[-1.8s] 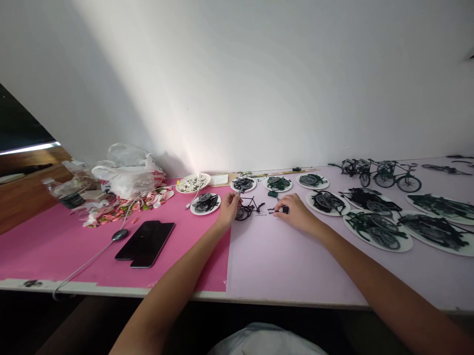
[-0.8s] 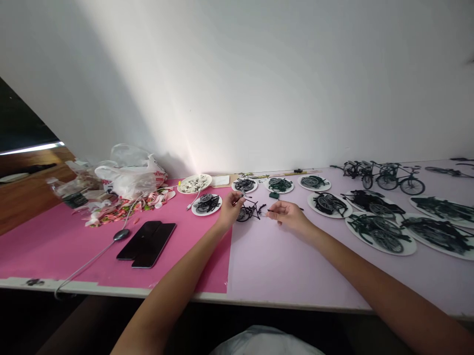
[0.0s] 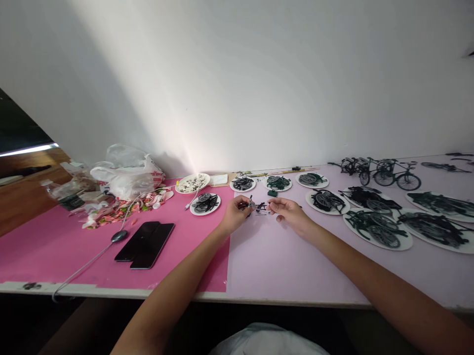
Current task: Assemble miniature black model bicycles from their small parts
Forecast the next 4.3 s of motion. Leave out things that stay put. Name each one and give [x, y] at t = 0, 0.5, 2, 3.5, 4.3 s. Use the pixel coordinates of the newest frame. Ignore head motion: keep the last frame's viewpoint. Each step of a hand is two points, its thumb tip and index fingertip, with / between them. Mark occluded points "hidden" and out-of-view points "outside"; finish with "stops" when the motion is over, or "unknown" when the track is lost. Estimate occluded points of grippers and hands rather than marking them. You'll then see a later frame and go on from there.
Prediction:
left hand: [259, 207]/[252, 206] [260, 207]/[252, 207] [259, 208]/[252, 207] [259, 208]/[259, 208] [260, 211]/[262, 213]
right hand: [270, 204]/[268, 204] [269, 205]/[268, 206] [267, 207]/[267, 209] [266, 213]/[258, 213] [267, 216]/[259, 219]

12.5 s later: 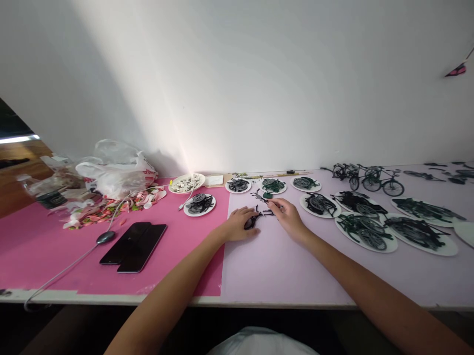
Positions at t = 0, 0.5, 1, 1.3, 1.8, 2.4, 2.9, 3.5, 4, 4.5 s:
partly assembled black model bicycle: [256, 214] [253, 213] [253, 212] [253, 210] [250, 211] [245, 215] stops
left hand: [259, 232]/[261, 215] [253, 207]/[249, 201] [252, 211]/[251, 205] [263, 221]/[262, 214] [253, 217]/[252, 218] [240, 208]/[242, 207] [242, 210]/[244, 209] [247, 207]/[244, 207] [243, 207]/[242, 207] [243, 208]/[242, 207]
right hand: [269, 203]/[267, 201] [268, 202]/[263, 203] [267, 203]/[263, 202] [263, 209]/[258, 205] [258, 219]/[253, 211] [263, 219]/[258, 215] [263, 220]/[257, 216] [262, 218]/[257, 215] [263, 213]/[259, 212] [267, 208]/[262, 208]

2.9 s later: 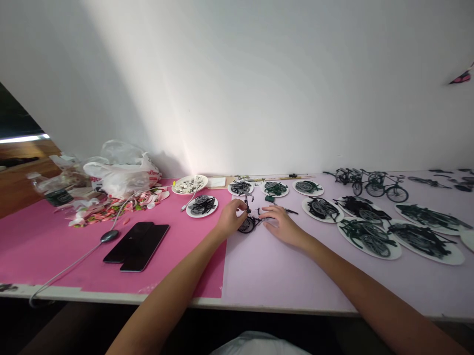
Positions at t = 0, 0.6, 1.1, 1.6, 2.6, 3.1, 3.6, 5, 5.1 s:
right hand: [265, 223]/[259, 219] [264, 221]/[259, 218] [265, 216]/[261, 215] [269, 211]/[265, 211] [264, 222]/[258, 223] [271, 218]/[262, 214] [270, 217]/[263, 216] [274, 211]/[270, 211] [275, 209]/[270, 208]

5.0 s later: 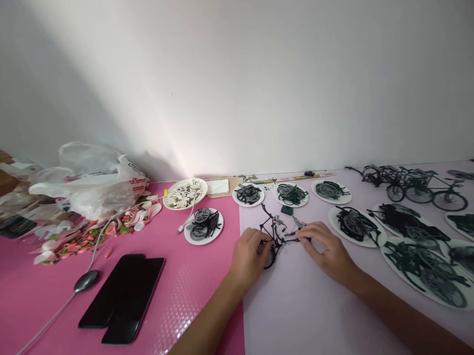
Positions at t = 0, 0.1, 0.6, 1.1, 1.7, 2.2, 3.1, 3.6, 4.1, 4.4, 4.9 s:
partly assembled black model bicycle: [272, 242] [273, 239] [268, 241] [264, 245] [264, 245] [262, 246] [258, 244] [258, 241] [263, 246] [271, 252] [280, 251]
small black pedal and crank piece: [295, 240] [298, 240] [294, 239] [301, 242] [302, 241] hidden hidden hidden [308, 242] [315, 247] [310, 245]
left hand: [269, 241]/[271, 243] [271, 241]/[273, 243] [266, 237]/[267, 238] [256, 234]/[256, 234] [259, 234]/[257, 235] [254, 229]/[250, 228] [248, 228]/[243, 228] [255, 227]/[248, 216] [266, 232]/[259, 225] [284, 245]/[274, 243] [297, 258]/[289, 252]
right hand: [302, 238]/[296, 238] [304, 235]/[297, 235] [304, 237]/[298, 225] [303, 233]/[302, 222] [307, 231]/[305, 224] [291, 253]/[282, 247] [294, 249]/[283, 243] [292, 249]/[282, 245] [297, 242]/[294, 242] [299, 245]/[294, 242] [295, 247]/[289, 237]

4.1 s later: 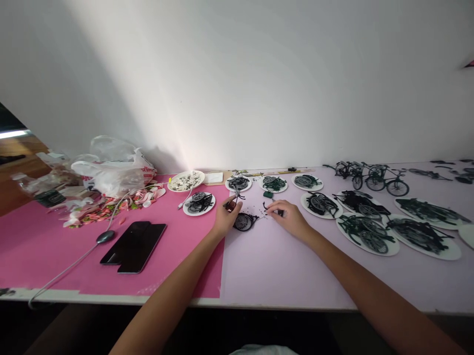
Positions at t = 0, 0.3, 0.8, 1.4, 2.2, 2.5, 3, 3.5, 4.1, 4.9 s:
partly assembled black model bicycle: [241, 214] [246, 214] [252, 213] [254, 213] stops
left hand: [243, 201]/[241, 199] [254, 207]/[250, 210] [262, 214]/[260, 217] [263, 216]/[262, 218] stops

